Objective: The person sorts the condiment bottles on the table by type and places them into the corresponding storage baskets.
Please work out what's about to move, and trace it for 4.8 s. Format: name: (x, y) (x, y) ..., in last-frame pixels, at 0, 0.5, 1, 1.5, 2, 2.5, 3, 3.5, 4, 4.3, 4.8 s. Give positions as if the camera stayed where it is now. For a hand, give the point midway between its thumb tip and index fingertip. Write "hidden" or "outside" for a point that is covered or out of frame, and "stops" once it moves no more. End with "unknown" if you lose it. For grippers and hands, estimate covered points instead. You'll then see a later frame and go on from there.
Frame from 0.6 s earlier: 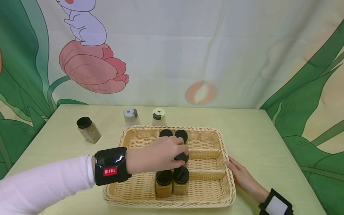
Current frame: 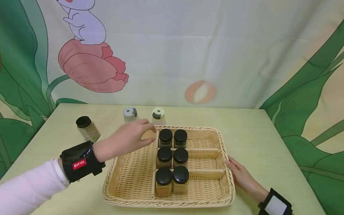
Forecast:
black-lidded glass jar of brownish spice: (88, 129) (88, 129) (88, 129) (88, 129) (90, 131) (91, 131) (90, 131) (90, 132) (90, 123) (93, 117) (102, 115)
left hand: (153, 134) (128, 123) (113, 119) (102, 117) (97, 118) (96, 120) (96, 120) (98, 121) (100, 114) (103, 107) (112, 104)

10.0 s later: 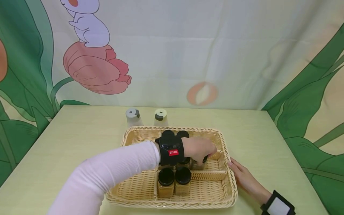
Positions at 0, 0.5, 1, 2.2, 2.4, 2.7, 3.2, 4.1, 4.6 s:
left hand: (197, 155) (195, 155) (198, 152) (175, 117) (170, 114) (162, 110) (151, 108) (141, 111) (139, 113)

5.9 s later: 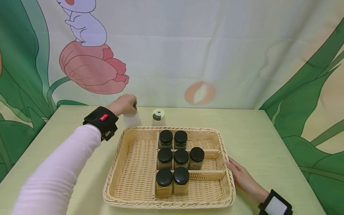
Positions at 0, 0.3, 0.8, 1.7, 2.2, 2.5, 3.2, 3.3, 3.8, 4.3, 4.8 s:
white shaker bottle with gray cap: (131, 116) (131, 114) (132, 111) (145, 123) (144, 132) (144, 136) (145, 141) (145, 142) (147, 144) stops
left hand: (135, 108) (135, 105) (137, 103) (149, 114) (148, 122) (149, 126) (150, 131) (150, 132) (151, 133) (151, 134) (152, 136)

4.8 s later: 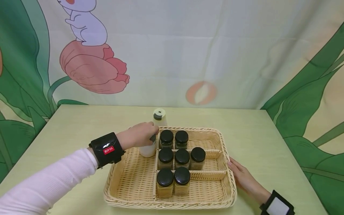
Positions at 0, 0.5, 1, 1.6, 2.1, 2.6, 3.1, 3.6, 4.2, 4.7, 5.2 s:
white shaker bottle with pale yellow cap: (160, 118) (160, 118) (160, 118) (160, 118) (160, 118) (160, 118) (160, 118) (159, 118) (157, 116) (156, 113) (154, 109)
left hand: (152, 136) (153, 136) (156, 127) (159, 115) (162, 113) (162, 117) (162, 119) (161, 118) (159, 112) (158, 109) (156, 103)

